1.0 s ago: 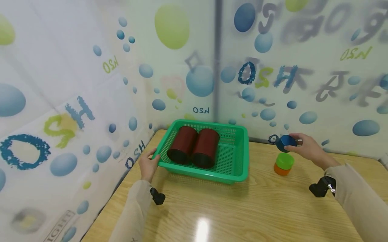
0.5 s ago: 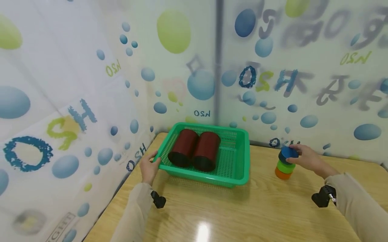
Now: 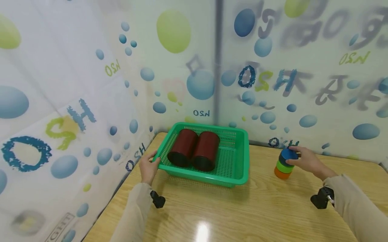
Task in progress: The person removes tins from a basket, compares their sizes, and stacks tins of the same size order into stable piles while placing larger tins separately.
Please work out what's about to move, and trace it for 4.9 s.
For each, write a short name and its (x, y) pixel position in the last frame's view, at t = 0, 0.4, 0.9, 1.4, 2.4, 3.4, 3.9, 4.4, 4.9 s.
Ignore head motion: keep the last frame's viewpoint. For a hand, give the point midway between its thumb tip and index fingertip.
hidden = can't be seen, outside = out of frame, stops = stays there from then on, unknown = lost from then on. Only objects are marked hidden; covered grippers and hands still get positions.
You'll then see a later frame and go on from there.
right hand: (284, 155) (284, 154) (286, 151) (287, 136) (230, 134) (208, 132) (200, 139) (198, 143) (200, 144)

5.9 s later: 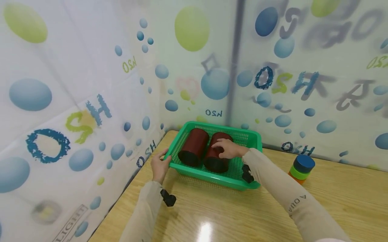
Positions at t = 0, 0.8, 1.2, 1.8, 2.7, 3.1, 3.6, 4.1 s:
large dark red cylindrical tin: (218, 153) (224, 154) (226, 154) (227, 154) (228, 154) (228, 149) (230, 147) (234, 146)
right hand: (213, 151) (219, 143) (222, 139) (226, 140) (225, 141) (224, 138) (225, 136) (235, 134)

